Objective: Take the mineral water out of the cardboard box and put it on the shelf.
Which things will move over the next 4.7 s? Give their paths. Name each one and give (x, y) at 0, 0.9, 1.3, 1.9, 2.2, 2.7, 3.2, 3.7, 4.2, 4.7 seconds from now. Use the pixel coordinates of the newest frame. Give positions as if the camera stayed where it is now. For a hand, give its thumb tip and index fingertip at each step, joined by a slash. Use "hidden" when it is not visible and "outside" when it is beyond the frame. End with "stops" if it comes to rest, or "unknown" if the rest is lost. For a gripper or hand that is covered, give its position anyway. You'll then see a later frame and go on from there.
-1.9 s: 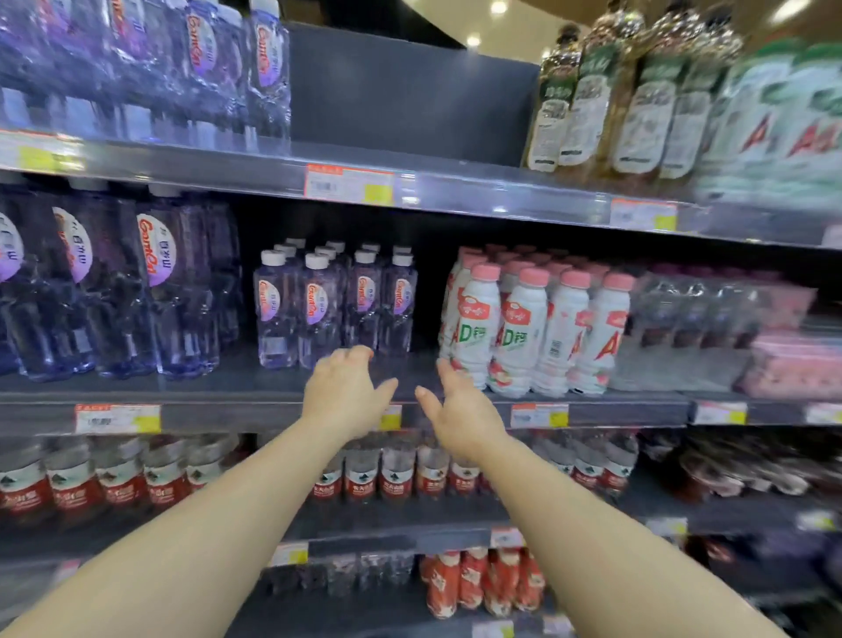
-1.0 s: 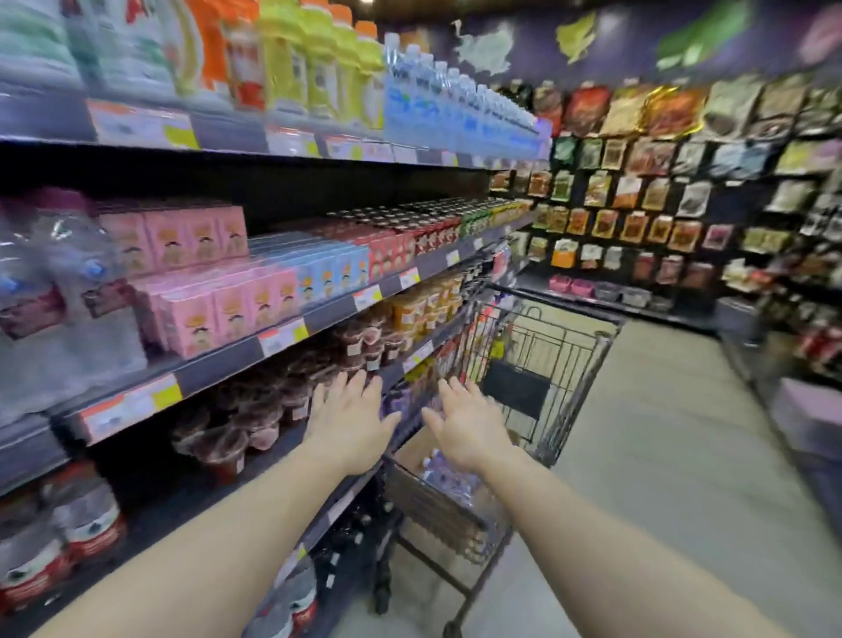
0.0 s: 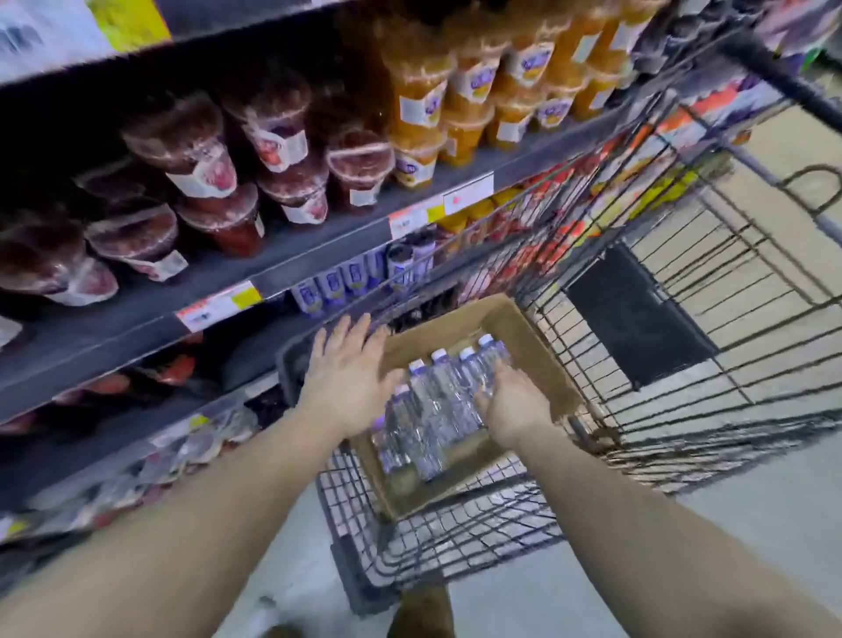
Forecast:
small Ganten water bottle: (416, 431) (412, 425) (405, 406) (385, 406) (376, 406) (364, 390) (350, 393) outside hidden hidden
small Ganten water bottle: (387, 442) (387, 442) (387, 442) (393, 426) (396, 419) (400, 407) (395, 396) outside hidden hidden
left hand: (402, 365)/(382, 318) (377, 394)/(362, 351) (396, 401)/(370, 367) (391, 416)/(382, 413) (389, 421)/(382, 412) (380, 412)/(359, 396) (377, 423)/(359, 401) outside unknown
right hand: (477, 387)/(495, 358) (422, 461)/(429, 411) (410, 438)/(403, 418) (387, 454)/(377, 421) (395, 451)/(377, 422) (411, 438)/(420, 412) (386, 429)/(382, 390) outside unknown

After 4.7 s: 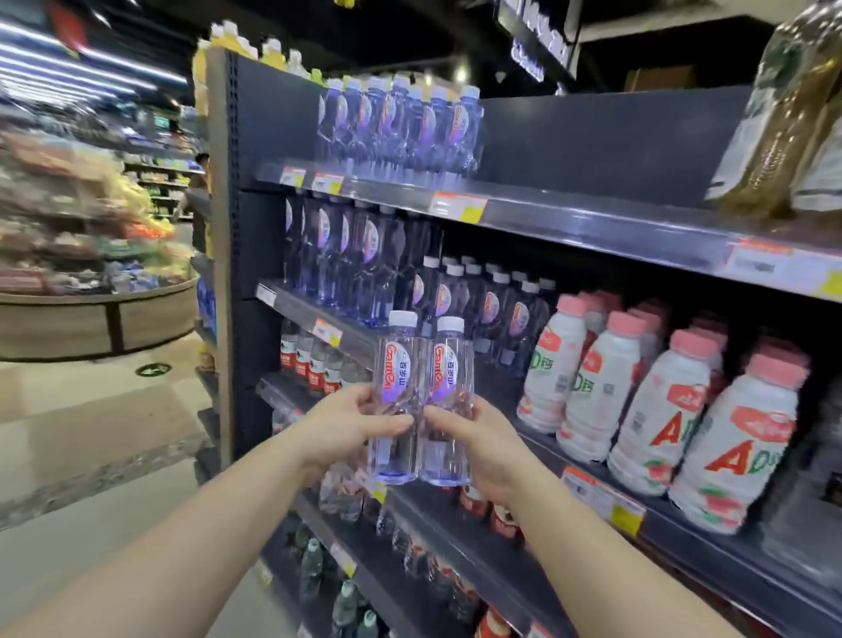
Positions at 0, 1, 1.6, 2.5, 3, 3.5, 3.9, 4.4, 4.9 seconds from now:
small Ganten water bottle: (396, 397) (393, 294) (400, 295) (479, 329) (489, 326) (479, 318) (477, 324) hidden hidden
small Ganten water bottle: (446, 401) (469, 327) (476, 323) (469, 319) (469, 319) (469, 319) (469, 319) hidden hidden
left hand: (422, 420)/(408, 396) (401, 313)/(405, 307) (411, 322)/(416, 311) (440, 340)/(446, 320) (427, 340)/(433, 322) (437, 343)/(440, 326) (538, 437)/(525, 402) unknown
right hand: (420, 414)/(423, 401) (441, 354)/(479, 344) (449, 351)/(481, 348) (468, 363)/(498, 353) (478, 362)/(507, 351) (467, 352)/(500, 339) (563, 468)/(609, 446) unknown

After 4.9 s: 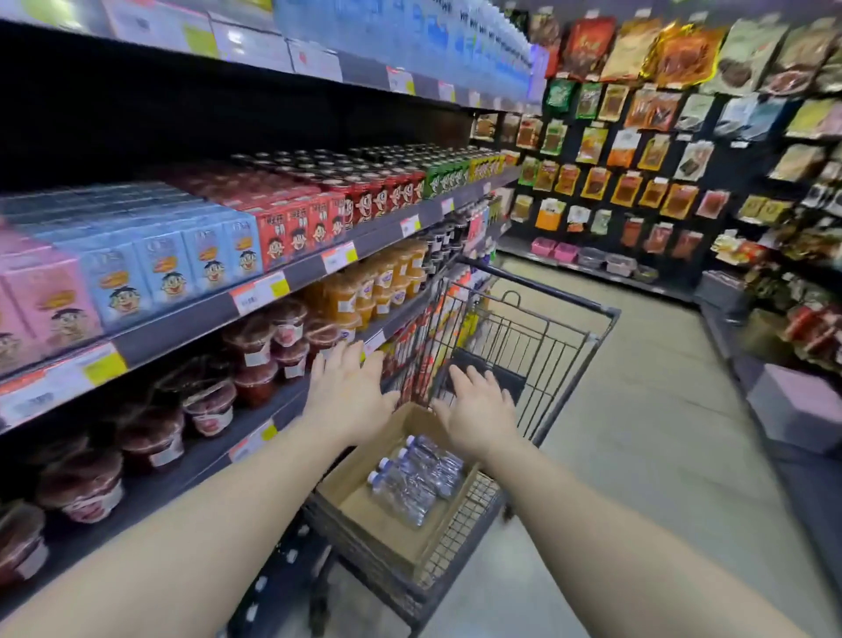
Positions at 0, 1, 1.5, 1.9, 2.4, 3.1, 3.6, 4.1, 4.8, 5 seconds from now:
small Ganten water bottle: (395, 496) (390, 501) (387, 500) (376, 471) (358, 505) (344, 513) (356, 467) (304, 465) hidden hidden
small Ganten water bottle: (407, 484) (407, 484) (407, 484) (407, 484) (400, 484) (407, 494) (391, 440) (352, 424) hidden hidden
left hand: (400, 386)/(380, 346) (378, 471)/(352, 461) (377, 471)/(354, 460) (389, 447)/(385, 451) (387, 484)/(367, 486) (380, 492)/(362, 492) (394, 460)/(377, 461) (370, 464)/(323, 458) unknown
right hand: (435, 395)/(453, 361) (405, 500)/(405, 487) (393, 494)/(392, 492) (397, 467)/(378, 463) (413, 493)/(413, 476) (408, 508)/(417, 497) (399, 472)/(399, 450) (392, 472)/(368, 450) unknown

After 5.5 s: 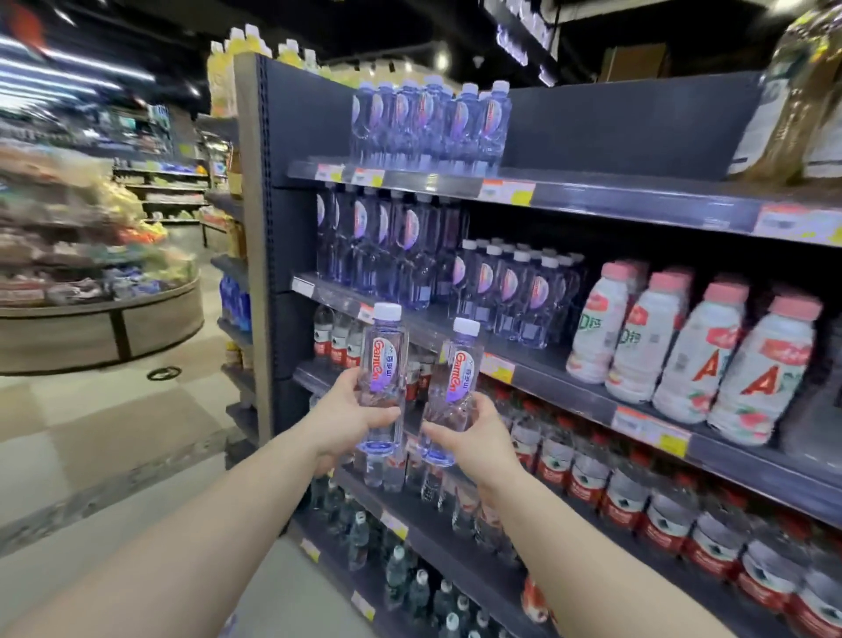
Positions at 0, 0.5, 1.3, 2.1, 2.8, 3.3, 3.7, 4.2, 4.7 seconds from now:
small Ganten water bottle: (382, 379) (398, 290) (389, 270) (392, 270) (461, 265) (462, 283) (460, 282) stops
small Ganten water bottle: (451, 392) (457, 289) (455, 287) (446, 282) (446, 282) (447, 283) (446, 282) (444, 279) (431, 274)
left hand: (409, 410)/(376, 369) (409, 318)/(402, 298) (402, 295)/(406, 284) (405, 300)/(411, 283) (433, 285)/(434, 282) (444, 306)/(434, 284) (446, 307)/(444, 294) (447, 309)/(445, 294) (491, 336)/(475, 299)
right hand: (419, 421)/(455, 391) (435, 306)/(468, 291) (432, 304)/(470, 298) (439, 299)/(461, 290) (458, 300)/(481, 299) (458, 314)/(494, 307) (456, 314)/(492, 306) (453, 315)/(493, 307) (523, 352)/(564, 347)

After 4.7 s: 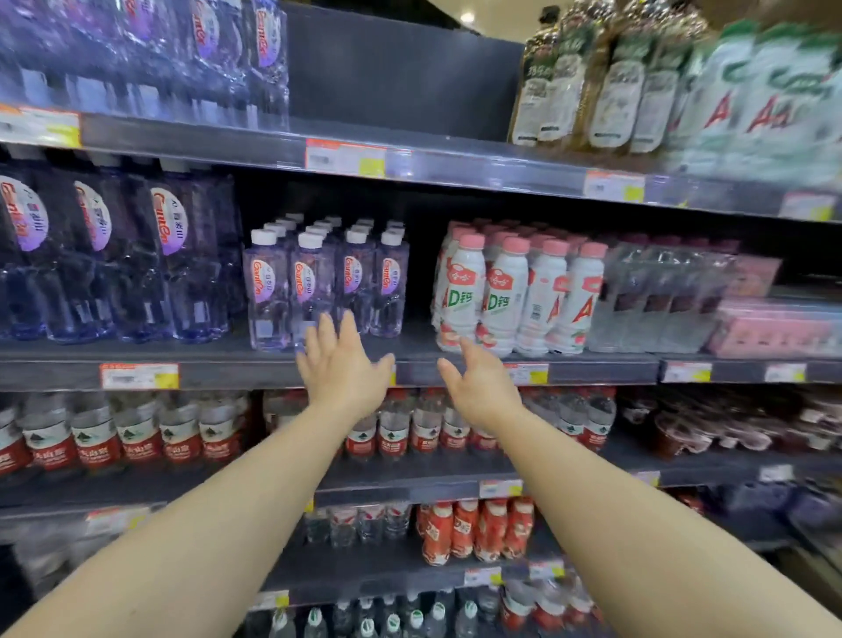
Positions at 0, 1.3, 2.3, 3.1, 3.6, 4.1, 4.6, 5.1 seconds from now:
small Ganten water bottle: hidden outside outside outside outside outside outside (661, 504)
small Ganten water bottle: hidden outside outside outside outside outside outside (700, 489)
left hand: (391, 350)/(342, 308) outside outside outside outside outside outside (772, 541)/(674, 522)
right hand: (440, 357)/(463, 333) outside outside outside outside outside outside (728, 547)/(691, 507)

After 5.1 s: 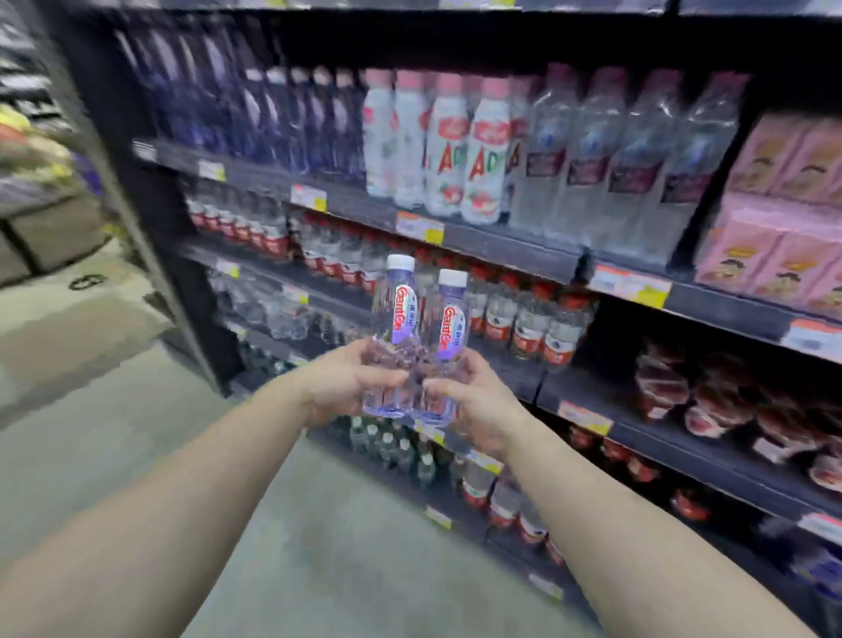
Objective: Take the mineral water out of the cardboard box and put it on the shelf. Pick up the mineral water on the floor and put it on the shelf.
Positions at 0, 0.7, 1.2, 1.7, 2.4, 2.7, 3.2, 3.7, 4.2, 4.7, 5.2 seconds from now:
small Ganten water bottle: (393, 337) (222, 174) (249, 146) (257, 150) (327, 134) (361, 143) (369, 151) (374, 147) (374, 147) hidden hidden
small Ganten water bottle: (443, 347) (295, 137) (318, 134) (321, 135) (296, 121) (296, 121) (296, 121) (296, 121) (296, 121) hidden hidden
left hand: (414, 381)/(405, 361) (232, 179)/(223, 179) (236, 161)/(222, 144) (238, 159)/(233, 141) (274, 154)/(285, 130) (272, 161)/(276, 149) (271, 165)/(277, 155) (257, 160)/(261, 151) (157, 209)/(150, 192) (25, 253)/(10, 239) (80, 368)/(62, 358)
right hand: (422, 394)/(434, 361) (267, 153)/(295, 148) (297, 146)/(330, 136) (301, 161)/(333, 157) (270, 132)/(309, 137) (315, 142)/(336, 140) (323, 150)/(347, 150) (280, 148)/(293, 147) (180, 194)/(194, 186) (76, 236)/(88, 217) (106, 348)/(115, 328)

